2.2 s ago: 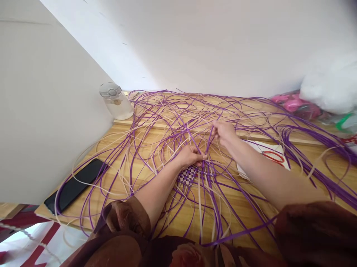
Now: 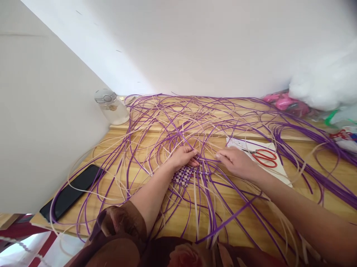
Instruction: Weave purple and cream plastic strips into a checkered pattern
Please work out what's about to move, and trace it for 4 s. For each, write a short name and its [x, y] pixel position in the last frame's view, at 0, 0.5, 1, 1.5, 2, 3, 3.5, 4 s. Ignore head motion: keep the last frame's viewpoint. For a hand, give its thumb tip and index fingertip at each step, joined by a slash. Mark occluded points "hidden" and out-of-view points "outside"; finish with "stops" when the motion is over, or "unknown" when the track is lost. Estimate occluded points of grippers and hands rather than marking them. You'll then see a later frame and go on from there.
purple and cream checkered weaving: [185, 175] [185, 175] [185, 176] [186, 177] [187, 177] [170, 173] stops
right hand: [217, 155]/[220, 162] [185, 141]/[187, 146] [187, 134]/[187, 140] [200, 142]/[203, 151] [219, 152]/[217, 152] [282, 243]/[267, 233] outside outside

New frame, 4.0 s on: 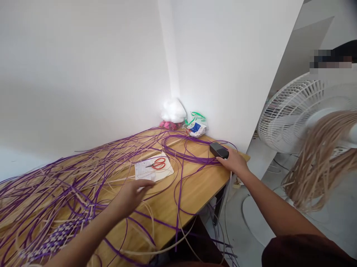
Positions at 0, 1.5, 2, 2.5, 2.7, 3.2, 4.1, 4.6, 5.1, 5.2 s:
black power bank: [219, 151] [227, 160] [245, 173] [257, 160] [232, 157] [219, 151] stops
bundle of purple strips: [190, 154] hidden [190, 162] [199, 146] [184, 108] [174, 84] [175, 93] [167, 95] [187, 154] [204, 160]
right hand: [217, 156]/[223, 150] [235, 165]/[229, 163] [256, 178]/[249, 173] [258, 166]/[261, 167] [235, 160]/[242, 160] [231, 130]/[231, 132] [185, 63]/[187, 50] [214, 130]/[214, 135] [223, 72]/outside [234, 56]/outside

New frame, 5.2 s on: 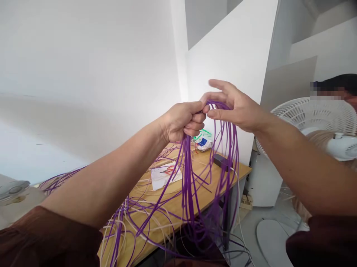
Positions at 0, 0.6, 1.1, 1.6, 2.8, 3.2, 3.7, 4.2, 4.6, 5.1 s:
bundle of purple strips: [206, 163] [288, 125] [326, 182] [267, 176] [248, 166] [252, 176] [257, 185] [252, 181] [250, 173] [246, 174]
left hand: [207, 96]/[204, 108] [252, 143]/[243, 152] [279, 128]/[271, 121] [266, 118]/[261, 129] [238, 115]/[237, 120] [247, 118]/[242, 126] [250, 131]/[250, 135] [250, 128]/[250, 132] [247, 126]/[248, 132] [238, 128]/[240, 139]

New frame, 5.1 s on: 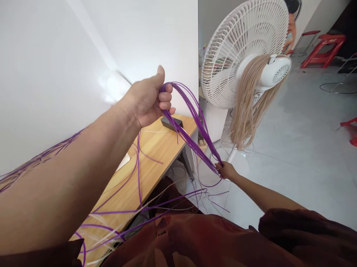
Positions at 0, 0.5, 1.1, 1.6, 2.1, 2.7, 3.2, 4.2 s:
bundle of purple strips: [194, 131] [198, 139] [186, 130] [181, 127] [185, 130] [183, 128] [184, 120] [192, 158]
left hand: [163, 67]/[169, 88] [172, 87]/[169, 100] [176, 85]/[170, 99] [173, 84]/[169, 96] [167, 83]/[162, 94] [163, 84]/[161, 93] [159, 60]/[163, 78] [163, 124]/[164, 138]
right hand: [214, 164]/[216, 169] [215, 165]/[217, 168] [178, 140]/[175, 149] [171, 143]/[174, 152] [171, 175]/[172, 184] [196, 142]/[190, 147] [199, 157]/[199, 168] [244, 87]/[247, 92]

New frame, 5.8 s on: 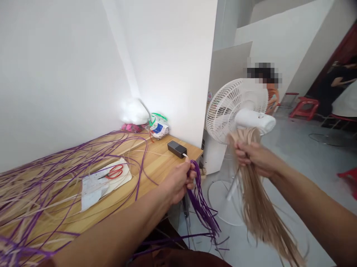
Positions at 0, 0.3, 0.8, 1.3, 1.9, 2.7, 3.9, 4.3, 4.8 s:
bundle of purple strips: [201, 197] [183, 199] [191, 207] [191, 208] [202, 196] [207, 189] [170, 196] [171, 201] [176, 202]
bundle of cream strips: [257, 185] [188, 192] [199, 201] [202, 187] [211, 176] [217, 170] [181, 194] [175, 199] [157, 200]
left hand: [190, 156]/[193, 168] [190, 162]/[193, 169] [212, 183]/[206, 175] [211, 169]/[209, 178] [226, 150]/[223, 157] [237, 163]/[233, 163] [179, 177]/[177, 186] [183, 183]/[181, 192] [191, 162]/[188, 175]
right hand: [235, 139]/[238, 147] [195, 168]/[197, 177] [191, 194]/[197, 201] [193, 195]/[189, 188] [204, 182]/[205, 185] [210, 173]/[213, 181] [193, 192]/[191, 195] [188, 176]/[184, 177] [189, 168]/[186, 182]

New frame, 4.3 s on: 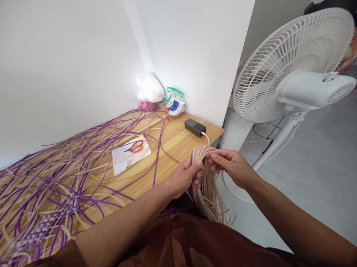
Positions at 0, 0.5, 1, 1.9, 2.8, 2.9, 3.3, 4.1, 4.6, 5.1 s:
bundle of purple strips: [191, 178] [198, 180] [217, 165] [196, 179] [199, 189] [203, 190] [209, 177] [196, 184] [192, 186] hidden
bundle of cream strips: [209, 182] [209, 173] [240, 150] [213, 176] [211, 186] [215, 191] [222, 187] [209, 181] [204, 181] [204, 207]
left hand: [205, 161]/[202, 170] [216, 140]/[211, 154] [282, 113]/[258, 133] [209, 150]/[208, 160] [218, 161]/[213, 172] [227, 173]/[219, 181] [223, 178]/[216, 183] [210, 155]/[210, 164] [205, 156]/[202, 165] [227, 187]/[221, 188]
right hand: [211, 155]/[205, 156] [213, 146]/[208, 161] [280, 104]/[253, 140] [229, 139]/[221, 139] [231, 129]/[225, 136] [223, 126]/[218, 131] [214, 159]/[216, 163] [208, 168]/[209, 176] [221, 165]/[225, 173] [201, 166]/[212, 170]

